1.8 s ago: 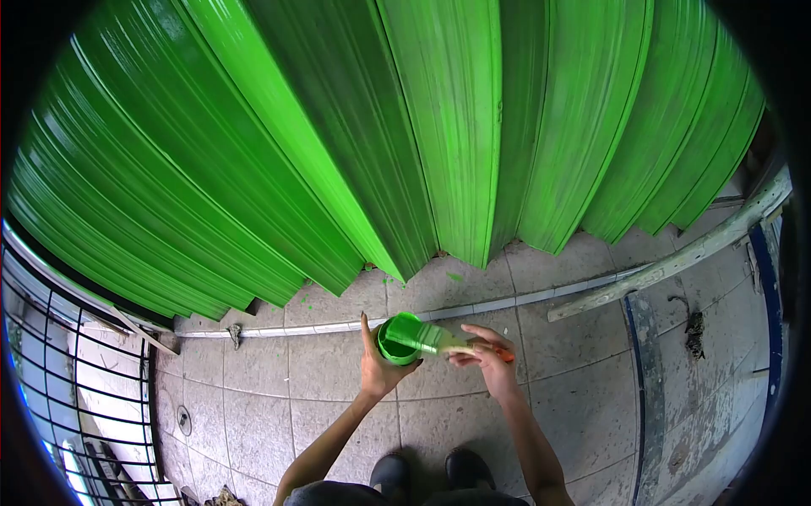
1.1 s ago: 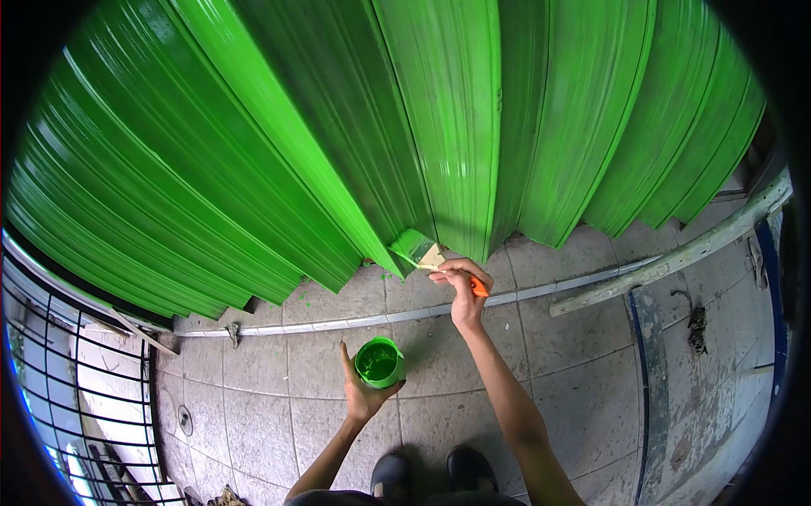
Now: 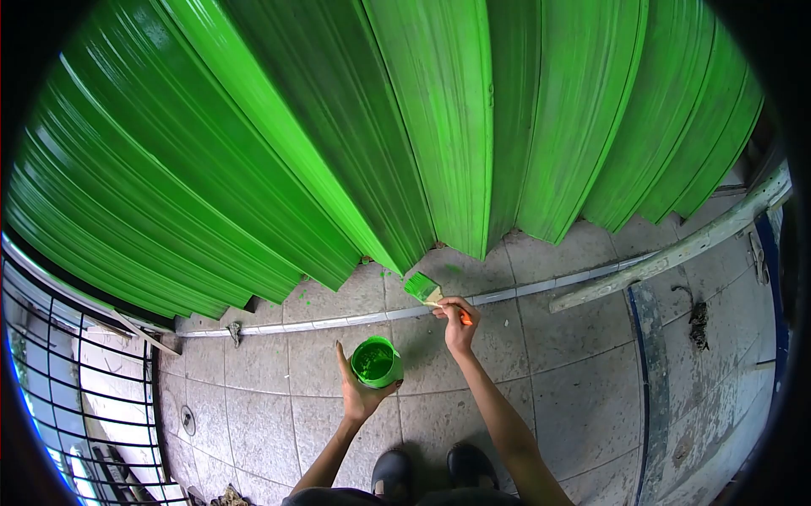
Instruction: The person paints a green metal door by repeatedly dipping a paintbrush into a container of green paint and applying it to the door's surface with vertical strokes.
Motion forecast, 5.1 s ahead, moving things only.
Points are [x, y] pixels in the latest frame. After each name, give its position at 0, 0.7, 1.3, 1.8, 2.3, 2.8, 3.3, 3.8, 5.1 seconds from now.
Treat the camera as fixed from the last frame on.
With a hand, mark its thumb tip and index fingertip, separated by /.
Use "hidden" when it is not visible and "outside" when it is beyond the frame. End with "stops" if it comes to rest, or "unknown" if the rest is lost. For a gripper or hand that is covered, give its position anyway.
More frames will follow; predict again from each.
green paint container: [375, 363] [371, 362] hidden hidden [372, 359] [373, 359] [371, 360] [371, 358] [333, 352]
paintbrush with orange-tipped handle: [435, 297] [429, 278] [447, 277] [440, 268] [446, 278] [416, 237] [407, 220] [428, 266] [365, 377]
right hand: [446, 302]/[438, 303] [446, 289]/[439, 287] [457, 278]/[451, 276] [450, 273]/[443, 272] [462, 282]/[452, 282] [441, 254]/[429, 253] [433, 231]/[419, 230] [443, 272]/[434, 273] [364, 394]/[367, 387]

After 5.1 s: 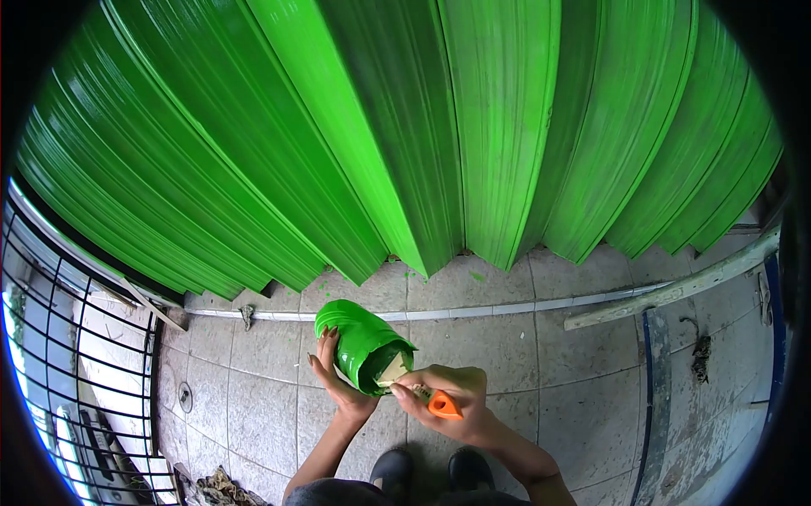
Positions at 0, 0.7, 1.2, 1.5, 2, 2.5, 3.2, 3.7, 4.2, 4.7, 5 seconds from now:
green paint container: [361, 345] [352, 344] [362, 344] [362, 346] [360, 345] [360, 345] [390, 341] [401, 352] [408, 359] [383, 343] [374, 349]
paintbrush with orange-tipped handle: [399, 373] [382, 392] [381, 367] [387, 375] [386, 372] [380, 357] [430, 339] [431, 360] [452, 356] [475, 320] [470, 272]
left hand: [387, 360]/[305, 356] [371, 356]/[286, 362] [390, 361]/[308, 339] [386, 361]/[310, 350] [380, 358]/[302, 352] [388, 361]/[296, 339] [412, 361]/[331, 315] [418, 373]/[386, 327] [421, 384]/[400, 336] [410, 364]/[367, 326] [402, 367]/[361, 335]
right hand: [396, 390]/[399, 382] [380, 423]/[382, 403] [416, 391]/[392, 372] [411, 389]/[384, 369] [406, 385]/[401, 376] [397, 380]/[391, 361] [457, 330]/[447, 339] [446, 363]/[445, 356] [473, 348]/[467, 350] [512, 314]/[495, 308] [495, 282]/[483, 273]

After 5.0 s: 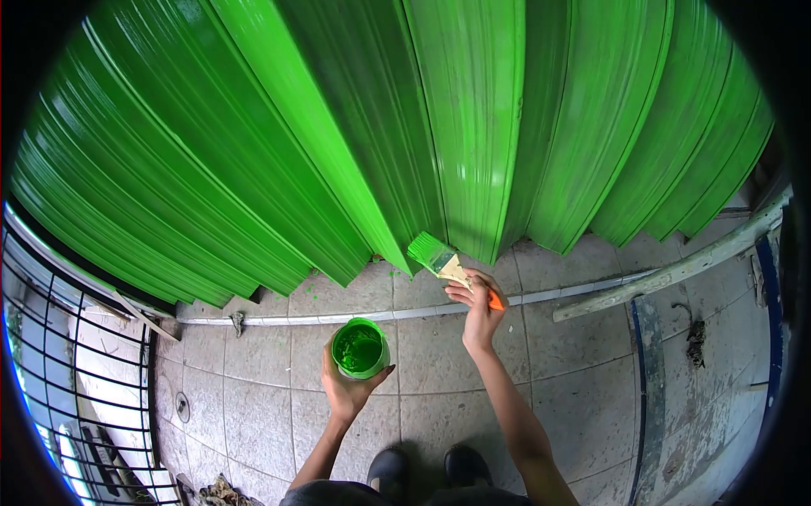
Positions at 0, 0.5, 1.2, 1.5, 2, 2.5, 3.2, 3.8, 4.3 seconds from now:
paintbrush with orange-tipped handle: [451, 268] [435, 255] [436, 261] [437, 260] [442, 288] [452, 237] [460, 243] [462, 258] [463, 274]
right hand: [477, 277]/[464, 268] [456, 274]/[446, 264] [455, 277]/[446, 268] [456, 267]/[445, 262] [458, 297]/[451, 292] [479, 252]/[465, 244] [483, 254]/[472, 249] [484, 267]/[475, 262] [476, 277]/[469, 275]

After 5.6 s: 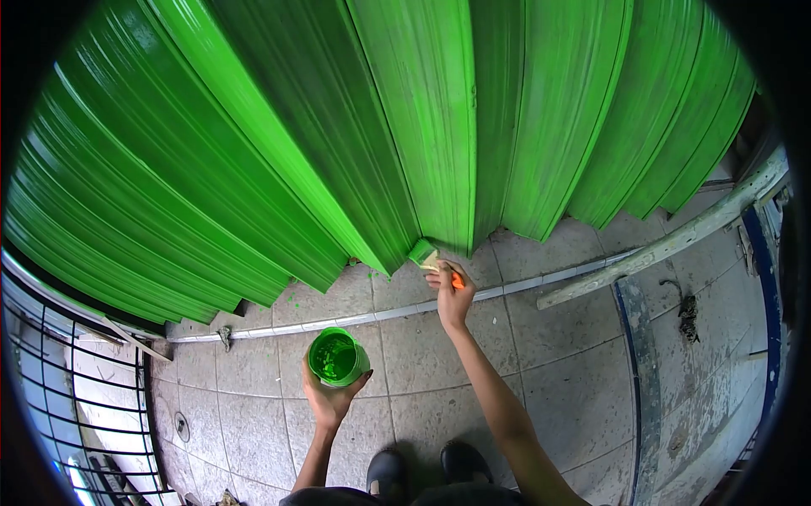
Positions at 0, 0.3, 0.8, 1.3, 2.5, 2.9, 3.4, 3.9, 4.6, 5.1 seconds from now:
green paint container: [336, 358] [335, 357] [333, 356] [334, 356] [293, 359] [297, 359] [306, 356] [323, 355] [339, 357] [348, 351]
paintbrush with orange-tipped handle: [432, 262] [435, 263] [429, 239] [442, 280] [334, 393] [335, 388] [333, 381] [362, 377] [368, 374] [401, 368]
left hand: [364, 372]/[326, 347] [364, 373]/[325, 347] [365, 373]/[319, 343] [364, 370]/[321, 342] [324, 373]/[274, 379] [324, 371]/[278, 378] [331, 363]/[279, 352] [340, 361]/[296, 344] [346, 365]/[311, 342] [376, 369]/[329, 333]
right hand: [445, 266]/[439, 263] [448, 263]/[441, 261] [446, 239]/[437, 237] [459, 280]/[453, 279] [314, 404]/[320, 386] [314, 396]/[323, 380] [349, 410]/[325, 378] [373, 400]/[371, 384] [387, 386]/[381, 383] [424, 382]/[416, 381]

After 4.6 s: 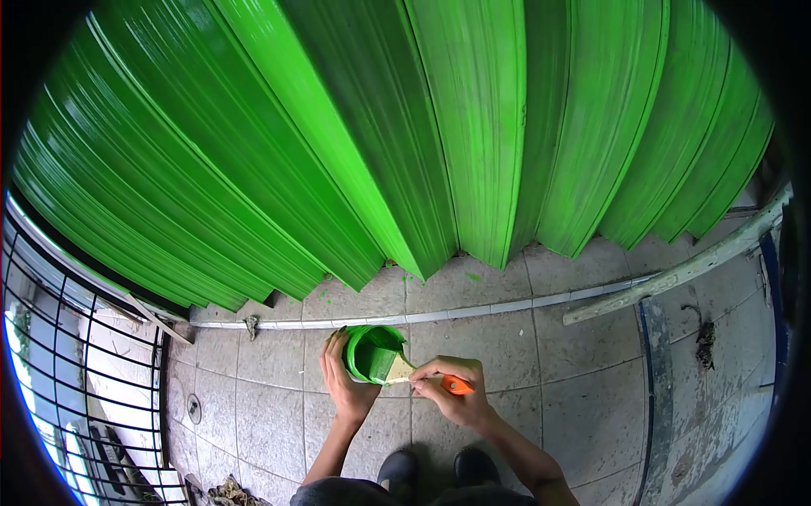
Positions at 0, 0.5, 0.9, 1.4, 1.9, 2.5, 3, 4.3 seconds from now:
paintbrush with orange-tipped handle: [402, 371] [434, 368] [448, 348] [469, 263] [483, 270] [482, 257] [479, 258] [464, 219]
left hand: [377, 362]/[348, 336] [406, 369]/[363, 330] [408, 365]/[366, 330] [403, 371]/[361, 335] [402, 371]/[360, 335] [397, 371]/[359, 338] [397, 373]/[355, 338] [393, 372]/[349, 337]
right hand: [419, 384]/[414, 380] [454, 383]/[448, 381] [473, 366]/[465, 355] [479, 268]/[472, 270] [497, 278]/[487, 279] [495, 267]/[488, 267] [492, 266]/[484, 266] [478, 227]/[472, 225]

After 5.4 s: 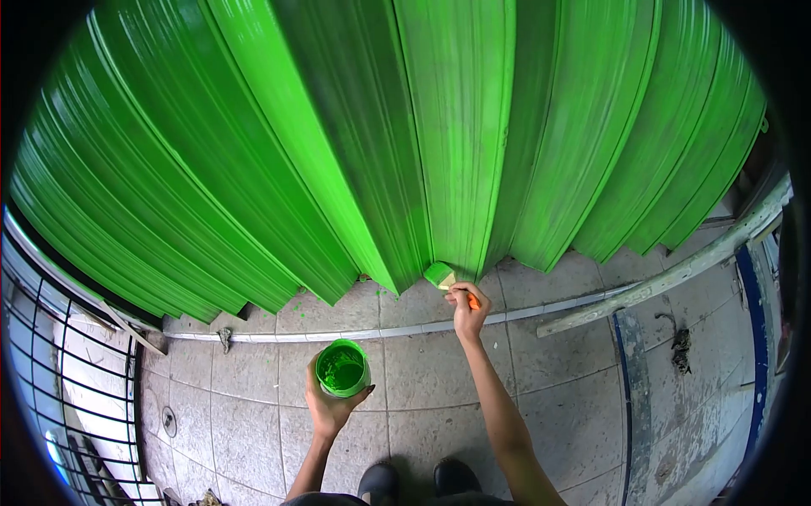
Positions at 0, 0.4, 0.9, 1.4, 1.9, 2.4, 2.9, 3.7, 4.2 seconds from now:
paintbrush with orange-tipped handle: [449, 282] [440, 289] [445, 287] [450, 286] [446, 267] [451, 241] [434, 285] [434, 301] [441, 235]
right hand: [457, 289]/[451, 291] [451, 291]/[445, 293] [454, 292]/[447, 294] [456, 293]/[449, 293] [455, 272]/[448, 273] [467, 255]/[459, 256] [447, 292]/[440, 293] [444, 309]/[437, 311] [465, 251]/[453, 248]

